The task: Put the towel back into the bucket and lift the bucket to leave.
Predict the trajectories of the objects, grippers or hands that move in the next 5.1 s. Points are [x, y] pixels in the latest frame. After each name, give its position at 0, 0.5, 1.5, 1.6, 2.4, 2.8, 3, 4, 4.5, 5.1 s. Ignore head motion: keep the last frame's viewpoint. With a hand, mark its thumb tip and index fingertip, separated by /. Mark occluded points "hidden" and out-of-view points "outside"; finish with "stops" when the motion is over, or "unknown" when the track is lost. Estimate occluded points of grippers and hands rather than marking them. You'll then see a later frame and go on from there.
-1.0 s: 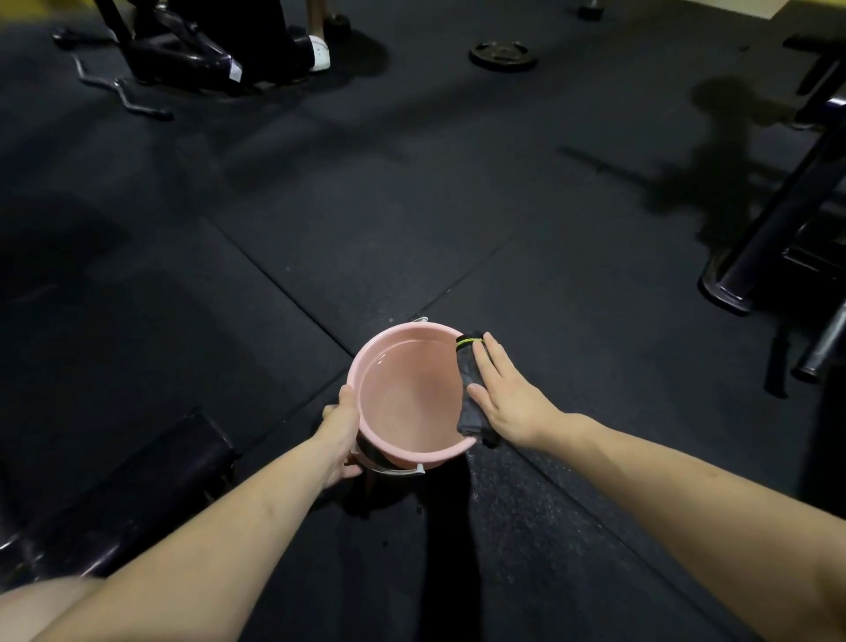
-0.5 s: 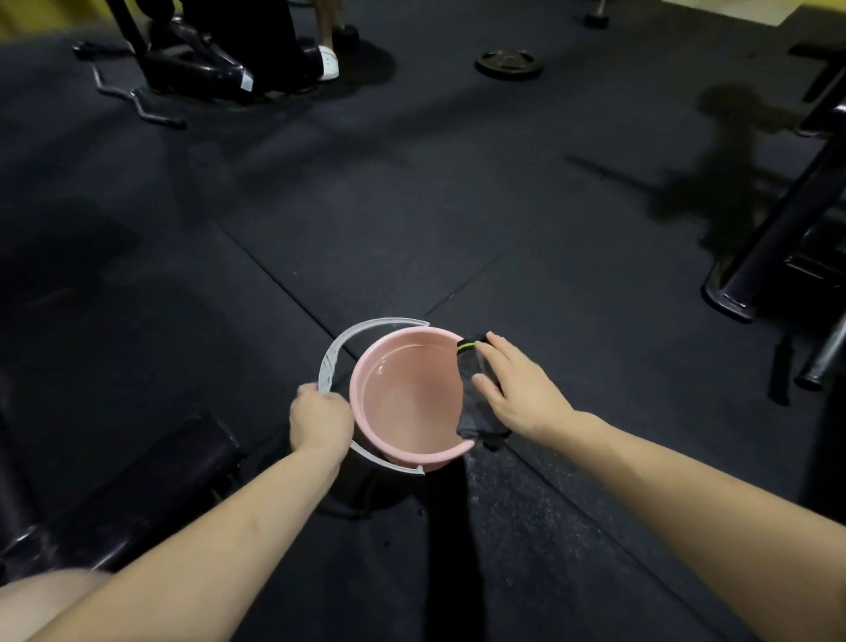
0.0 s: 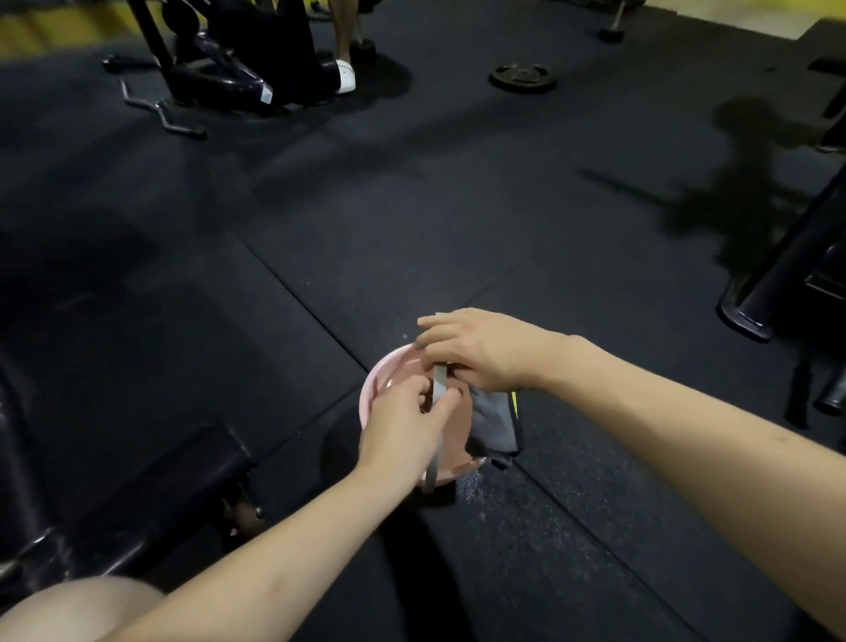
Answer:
left hand: [450, 383]/[435, 412] [366, 392]/[357, 415] unknown
right hand: [456, 363]/[428, 361] [456, 380]/[453, 365] unknown

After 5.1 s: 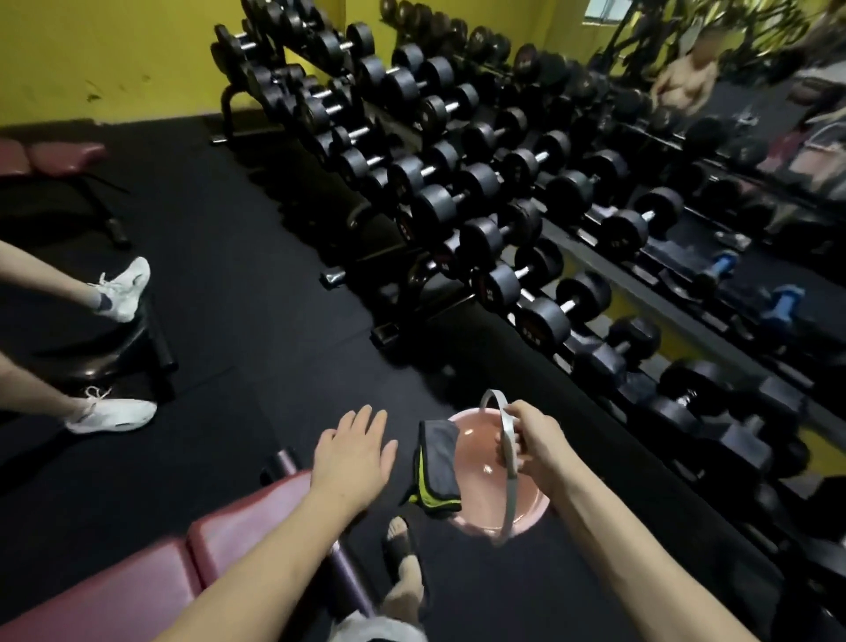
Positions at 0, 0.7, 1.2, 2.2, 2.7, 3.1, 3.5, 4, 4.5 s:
pink plastic bucket: [489, 473] [387, 222] [303, 145] [179, 56] [142, 26] [113, 6] [91, 4] [77, 11] [92, 51]
gray towel with neon green trim: [438, 466] [356, 226] [277, 150] [158, 58] [122, 27] [95, 7] [75, 6] [63, 14] [81, 54]
left hand: [393, 437]/[380, 411] [332, 215]/[318, 209] [257, 139]/[243, 136] [137, 50]/[127, 49] [102, 16]/[96, 16] outside outside [45, 5]/[39, 6] [69, 45]/[63, 47]
right hand: [505, 414]/[507, 433] [385, 189]/[381, 204] [295, 115]/[295, 132] [170, 34]/[178, 51] [137, 7]/[142, 20] outside outside [75, 2]/[79, 10] [91, 44]/[98, 52]

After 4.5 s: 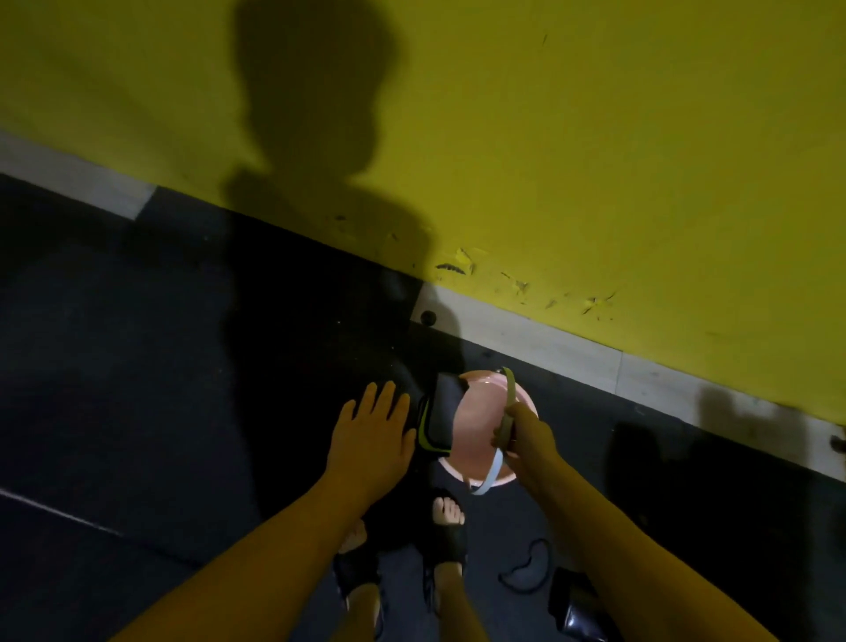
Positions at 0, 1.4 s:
pink plastic bucket: [484, 428] [478, 388]
gray towel with neon green trim: [440, 414] [448, 379]
left hand: [413, 423]/[402, 385] [448, 407]/[438, 382]
right hand: [505, 410]/[506, 419] [507, 397]/[511, 397]

